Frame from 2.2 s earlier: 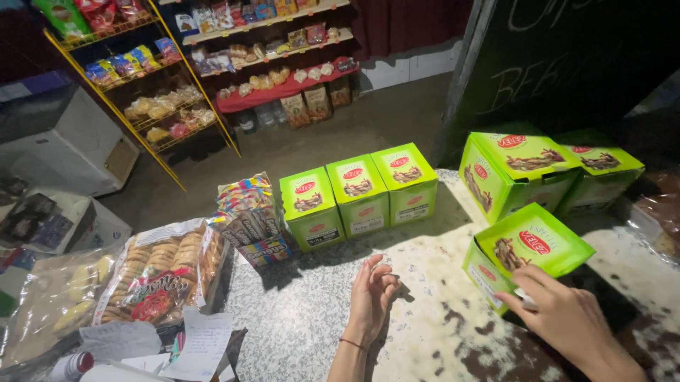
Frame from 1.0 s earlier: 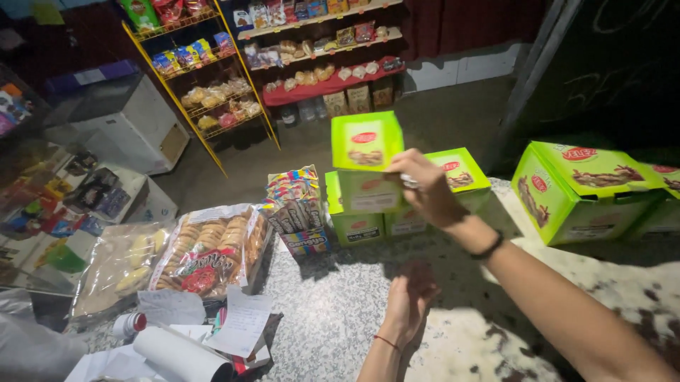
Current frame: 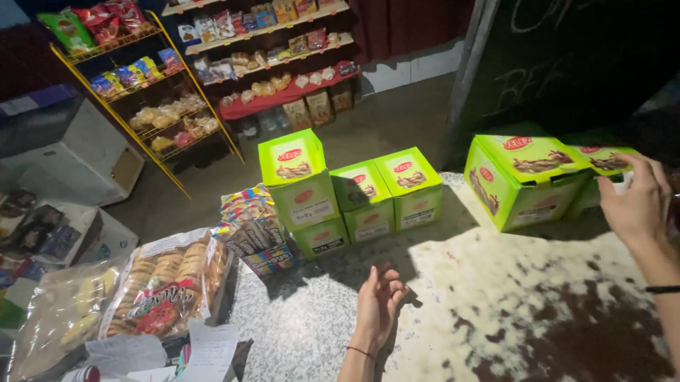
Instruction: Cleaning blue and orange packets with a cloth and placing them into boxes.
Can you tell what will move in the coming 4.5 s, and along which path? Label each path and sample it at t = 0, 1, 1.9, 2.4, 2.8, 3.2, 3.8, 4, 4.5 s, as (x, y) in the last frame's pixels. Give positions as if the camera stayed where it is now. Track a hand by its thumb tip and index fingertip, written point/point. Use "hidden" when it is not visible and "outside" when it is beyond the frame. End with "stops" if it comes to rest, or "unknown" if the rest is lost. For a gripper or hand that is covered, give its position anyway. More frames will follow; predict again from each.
green Velez box with flap lid: (601, 176) (580, 284) (559, 290) (550, 292) (550, 301) (538, 319) (534, 326) (539, 314) (523, 289)
white cloth: (624, 183) (573, 330) (569, 292) (595, 250) (583, 171) (558, 195) (584, 279) (565, 257) (619, 235)
right hand: (604, 177)/(620, 155) (595, 354)/(554, 296) (566, 316)/(556, 265) (572, 250)/(568, 230) (551, 186)/(545, 188) (535, 207)/(544, 219) (554, 302)/(548, 267) (546, 262)/(541, 253) (596, 220)/(592, 215)

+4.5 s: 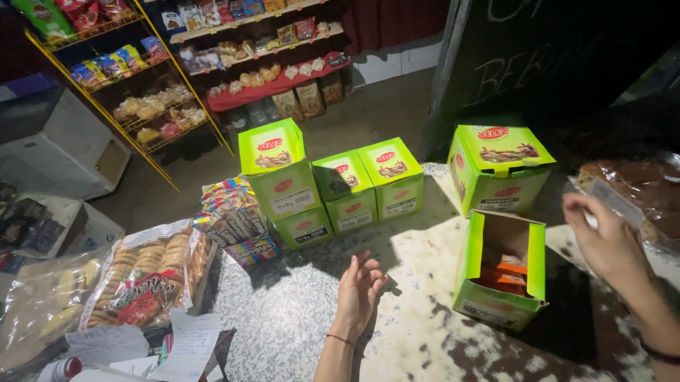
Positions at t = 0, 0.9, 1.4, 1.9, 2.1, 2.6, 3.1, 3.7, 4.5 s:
white cloth: (590, 220) (466, 363) (400, 335) stops
orange packet: hidden hidden hidden hidden (492, 251) (490, 231) (478, 202) (354, 292) (352, 297)
left hand: (354, 258)/(369, 253) (355, 257)/(368, 252) (369, 274)/(376, 270) (419, 317)/(408, 313) (420, 317)/(409, 315) (420, 315)/(408, 313) (408, 305)/(409, 306) (338, 282)/(363, 268) (352, 282)/(329, 276)
right hand: (568, 206)/(565, 201) (457, 362)/(450, 345) (483, 243)/(477, 244) (486, 267)/(478, 260) (508, 242)/(480, 252) (508, 216)/(474, 207) (515, 181)/(495, 163) (380, 319)/(361, 306) (372, 293)/(372, 288)

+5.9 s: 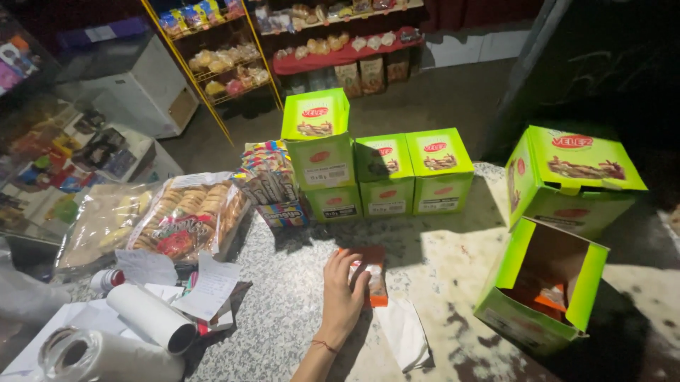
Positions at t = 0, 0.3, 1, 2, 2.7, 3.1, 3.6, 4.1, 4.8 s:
green Velez box with flap lid: (542, 286) (542, 286) (542, 286) (527, 275) (532, 272) (532, 272) (532, 272) (532, 272) (531, 283)
orange packet: hidden hidden hidden (551, 240) (417, 274) (430, 286) (431, 298) stops
left hand: (366, 272)/(362, 258) (366, 271)/(361, 257) (377, 276)/(375, 267) (407, 301)/(390, 291) (384, 277)/(378, 272) (392, 285)/(387, 283) (423, 310)/(409, 294) (434, 324)/(427, 296) (433, 325)/(426, 288)

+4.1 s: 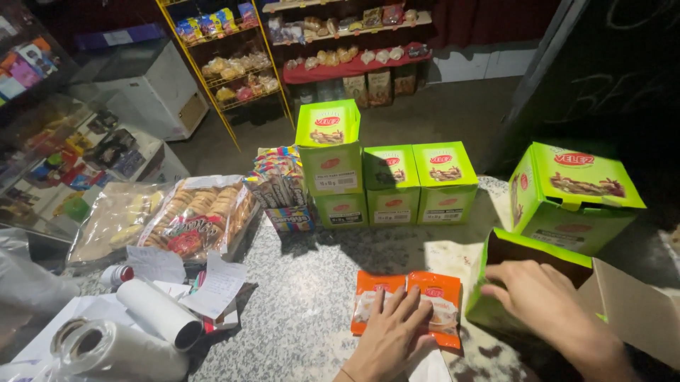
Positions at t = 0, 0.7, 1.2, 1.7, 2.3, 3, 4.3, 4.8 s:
green Velez box with flap lid: (533, 284) (535, 300) (541, 301) (537, 294) (548, 284) (545, 279) stops
orange packet: hidden hidden hidden (568, 272) (575, 244) (423, 275) (436, 281) (436, 281)
left hand: (436, 337)/(430, 308) (435, 338)/(429, 300) (434, 335)/(428, 304) (435, 334)/(428, 305) (434, 333)/(428, 304) (430, 330)/(419, 301) (430, 328)/(419, 309) (424, 324)/(417, 309)
right hand: (483, 292)/(485, 283) (506, 303)/(535, 288) (526, 316)/(541, 305) (566, 271)/(568, 269) (608, 233)/(595, 211) (432, 281)/(415, 256) (527, 290)/(534, 284) (548, 284)/(542, 288)

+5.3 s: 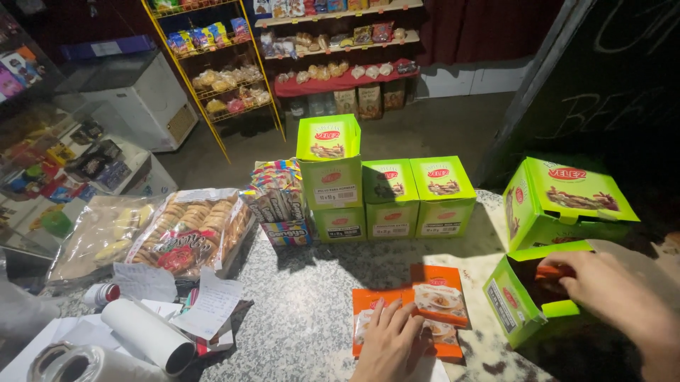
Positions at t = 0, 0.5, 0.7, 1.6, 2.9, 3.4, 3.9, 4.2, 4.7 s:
orange packet: (552, 273) (519, 257) (444, 282) (381, 292) (375, 295) stops
orange packet: hidden hidden hidden hidden hidden hidden (551, 271) (576, 256) (425, 283)
left hand: (429, 342)/(421, 324) (417, 323)/(413, 318) (392, 315)/(417, 324) (360, 289)/(362, 277) (375, 295)/(367, 277) (377, 296)/(370, 279) (378, 295)/(372, 279) (381, 293)/(379, 278) (371, 288)/(428, 305)
right hand: (568, 283)/(544, 271) (543, 278)/(520, 239) (461, 303)/(442, 279) (507, 278)/(501, 265) (510, 306)/(524, 313) (550, 284)/(545, 294) (590, 275)/(558, 257) (620, 240)/(603, 218) (458, 302)/(433, 268)

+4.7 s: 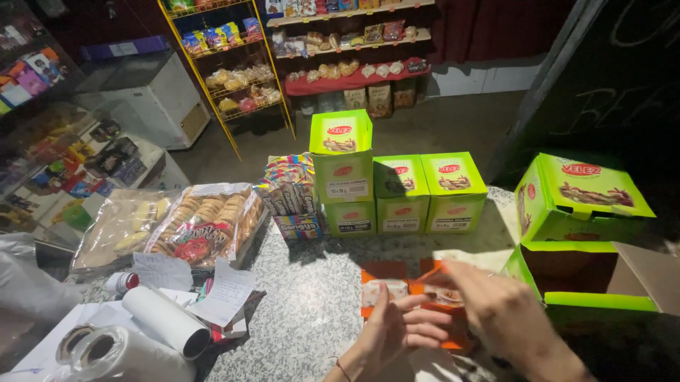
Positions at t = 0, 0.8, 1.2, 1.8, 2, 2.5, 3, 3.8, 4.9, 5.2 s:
orange packet: (436, 278) (425, 285) (449, 312) (462, 335) stops
orange packet: hidden hidden hidden hidden hidden hidden hidden (523, 266) (414, 335) (410, 337)
left hand: (381, 283)/(437, 301) (413, 299)/(411, 283) (423, 309)/(414, 288) (441, 350)/(447, 331) (449, 345)/(449, 328) (444, 339)/(445, 325) (442, 340)/(445, 323) (420, 311)/(433, 302) (400, 317)/(405, 299) (397, 318)/(398, 299)
right hand: (468, 298)/(443, 264) (440, 287)/(446, 280) (455, 307)/(461, 296) (462, 298)/(464, 286) (534, 266)/(535, 262) (537, 310)/(535, 291) (553, 307)/(558, 301) (542, 303)/(511, 277) (526, 302)/(523, 303) (509, 297)/(512, 305)

